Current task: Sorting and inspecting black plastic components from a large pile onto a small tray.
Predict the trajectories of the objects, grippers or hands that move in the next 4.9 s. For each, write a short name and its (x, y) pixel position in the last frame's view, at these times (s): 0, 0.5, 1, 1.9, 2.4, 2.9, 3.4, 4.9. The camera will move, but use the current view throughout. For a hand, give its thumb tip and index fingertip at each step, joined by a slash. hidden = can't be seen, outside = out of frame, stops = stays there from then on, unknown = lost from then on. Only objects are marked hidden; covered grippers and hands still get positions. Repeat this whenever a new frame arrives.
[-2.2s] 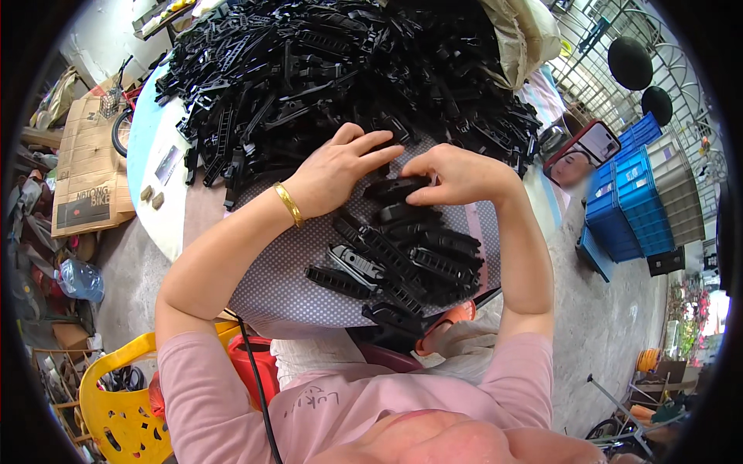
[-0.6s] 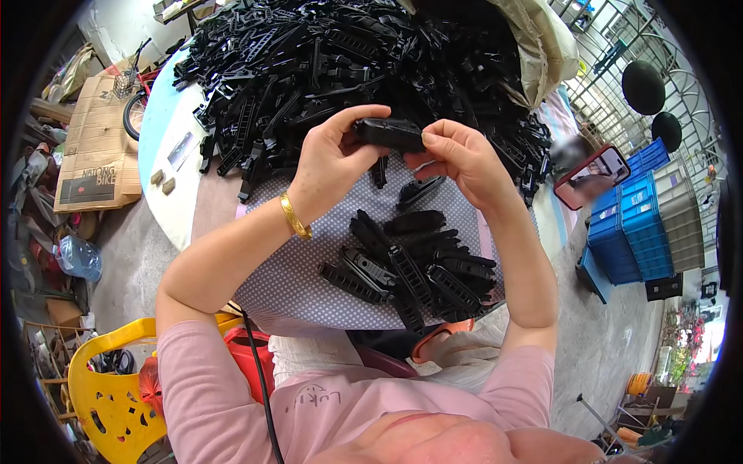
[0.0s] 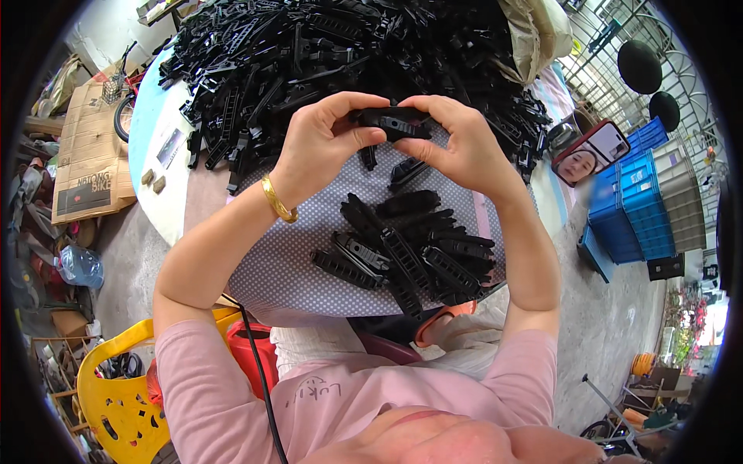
black plastic clip assembly: (392, 123) (411, 147) (419, 222) stops
black plastic clip assembly: hidden hidden hidden (381, 136) (388, 124) (387, 124) (399, 132) (432, 203)
left hand: (379, 136)/(385, 103) (375, 145)/(392, 108) (368, 151)/(388, 132) (374, 128)/(389, 123) (377, 122)/(387, 111) (375, 116)/(384, 116) (376, 152)/(385, 110) (394, 145)/(403, 129)
right hand: (401, 150)/(405, 108) (427, 154)/(421, 135) (480, 91)/(480, 86) (438, 56)/(442, 46) (465, 68)/(461, 69) (403, 112)/(400, 113) (399, 149)/(397, 99) (422, 125)/(431, 107)

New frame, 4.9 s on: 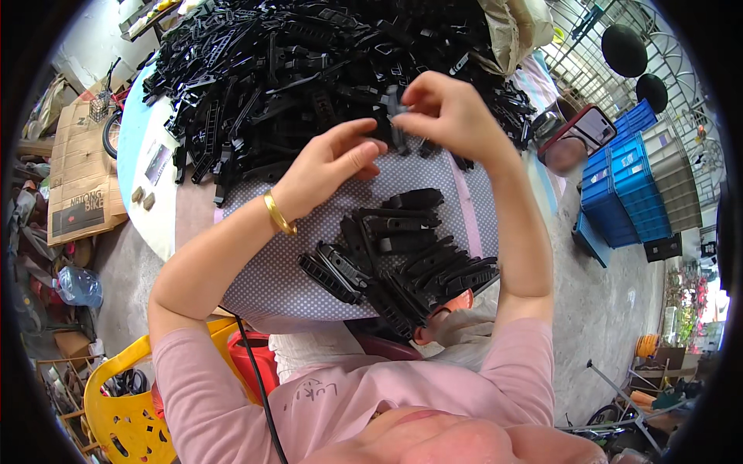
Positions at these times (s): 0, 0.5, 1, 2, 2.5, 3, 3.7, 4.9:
black plastic clip assembly: (396, 116) (365, 142) (356, 122) (360, 118) (367, 134) (367, 143) (382, 189) (382, 189)
left hand: (369, 147)/(378, 129) (362, 145)/(374, 130) (352, 129)/(361, 110) (357, 133)/(361, 111) (354, 151)/(356, 113) (364, 166)/(369, 131) (364, 160)/(382, 141) (346, 121)/(352, 100)
right hand: (397, 124)/(404, 105) (420, 90)/(433, 73) (384, 111)/(370, 111) (365, 125)/(372, 108) (367, 156)/(366, 105) (395, 115)/(391, 97) (438, 75)/(446, 66) (383, 113)/(382, 95)

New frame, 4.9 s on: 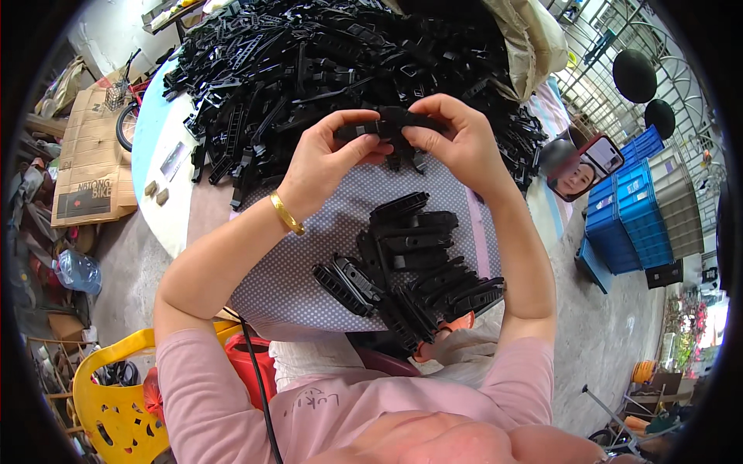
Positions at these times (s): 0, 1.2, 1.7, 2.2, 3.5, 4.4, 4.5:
black plastic clip assembly: (377, 128) (380, 143) (390, 142) (392, 136) (411, 237) stops
black plastic clip assembly: hidden hidden hidden hidden (408, 151) (387, 141) (387, 135)
left hand: (371, 137)/(377, 118) (362, 121)/(371, 136) (374, 155)/(379, 122) (374, 158)/(378, 117) (383, 163)/(401, 151) (370, 104)/(380, 127) (366, 107)/(383, 120)
right hand: (408, 134)/(407, 116) (394, 163)/(386, 135) (402, 170)/(404, 119) (393, 160)/(407, 132) (473, 102)/(469, 90) (393, 152)/(379, 125) (398, 145)/(387, 120)

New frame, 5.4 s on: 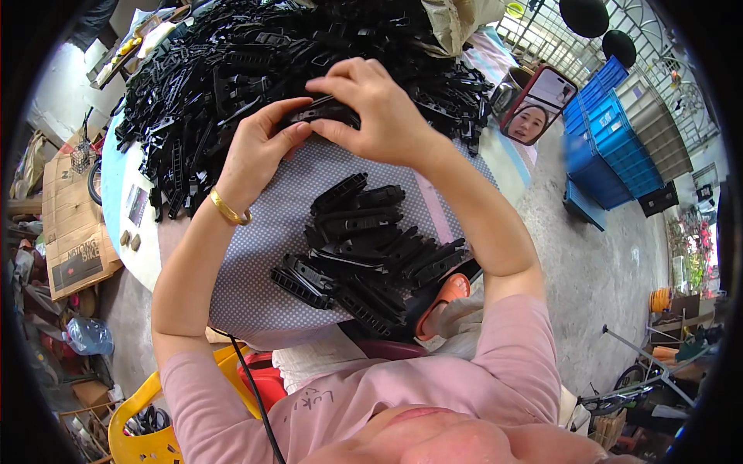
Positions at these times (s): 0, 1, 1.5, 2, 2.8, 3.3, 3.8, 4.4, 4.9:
black plastic clip assembly: (318, 114) (373, 200) (363, 218) (363, 218) (363, 218) (363, 218) (363, 218) (363, 218) hidden
black plastic clip assembly: hidden hidden (346, 129) (350, 146) (333, 128) (334, 122) (329, 122) (341, 130) (366, 224)
left hand: (308, 127)/(309, 107) (363, 213)/(376, 183) (317, 132)/(326, 110) (343, 159)/(355, 133) (330, 144)/(331, 114) (319, 142)/(321, 98) (332, 138)/(323, 94) (335, 145)/(336, 113) (351, 161)/(364, 150)
right hand: (317, 122)/(312, 87) (408, 54)/(410, 43) (370, 74)/(367, 50) (327, 57)/(327, 48) (353, 126)/(342, 112) (360, 119)/(344, 104) (348, 131)/(338, 98) (354, 143)/(353, 113) (360, 117)/(374, 87)

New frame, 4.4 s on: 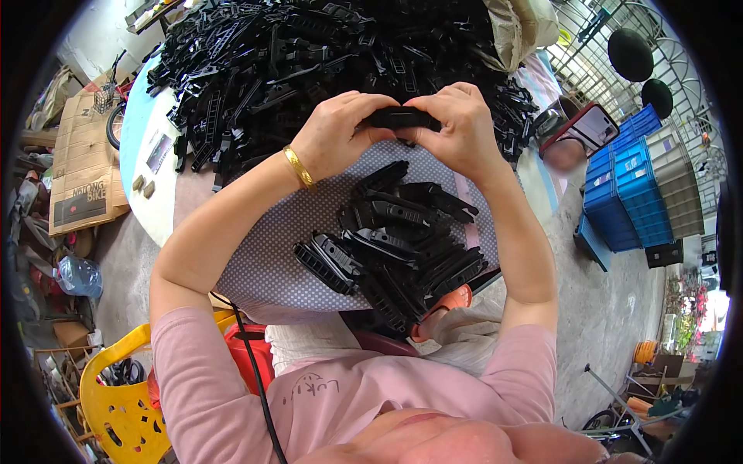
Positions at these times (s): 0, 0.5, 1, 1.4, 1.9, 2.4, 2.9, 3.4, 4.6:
black plastic clip assembly: (398, 118) (404, 222) stops
black plastic clip assembly: hidden hidden (401, 123) (381, 113) (383, 109) (394, 120) (408, 155) (426, 176) (428, 172)
left hand: (384, 132)/(393, 101) (400, 151)/(413, 144) (383, 134)/(392, 111) (367, 126)/(375, 92) (378, 119)/(378, 82) (384, 132)/(386, 101) (402, 160)/(402, 142) (404, 172)/(416, 160) (385, 120)/(388, 104)
right hand: (404, 135)/(410, 105) (411, 110)/(429, 84) (433, 93)/(431, 69) (401, 131)/(393, 102) (397, 131)/(390, 100) (397, 140)/(405, 109) (454, 130)/(465, 116) (464, 110)/(462, 99) (411, 111)/(407, 87)

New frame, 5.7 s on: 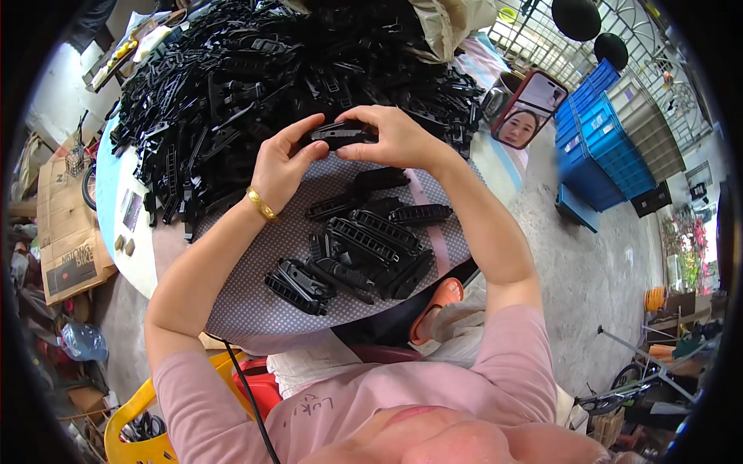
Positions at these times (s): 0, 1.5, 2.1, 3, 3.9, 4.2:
black plastic clip assembly: (363, 241) (363, 241) (363, 241) (372, 269) hidden hidden
black plastic clip assembly: (344, 135) (347, 136) (369, 175) (362, 192) (468, 244) hidden
left hand: (322, 146)/(320, 119) (323, 141)/(330, 127) (339, 179)/(350, 160) (368, 312)/(347, 213) (441, 315)/(469, 298) (367, 354)/(385, 339)
right hand: (342, 154)/(340, 113) (391, 79)/(365, 101) (391, 192)/(375, 155) (363, 210)/(356, 180) (474, 259)/(476, 244) (510, 316)/(513, 298)

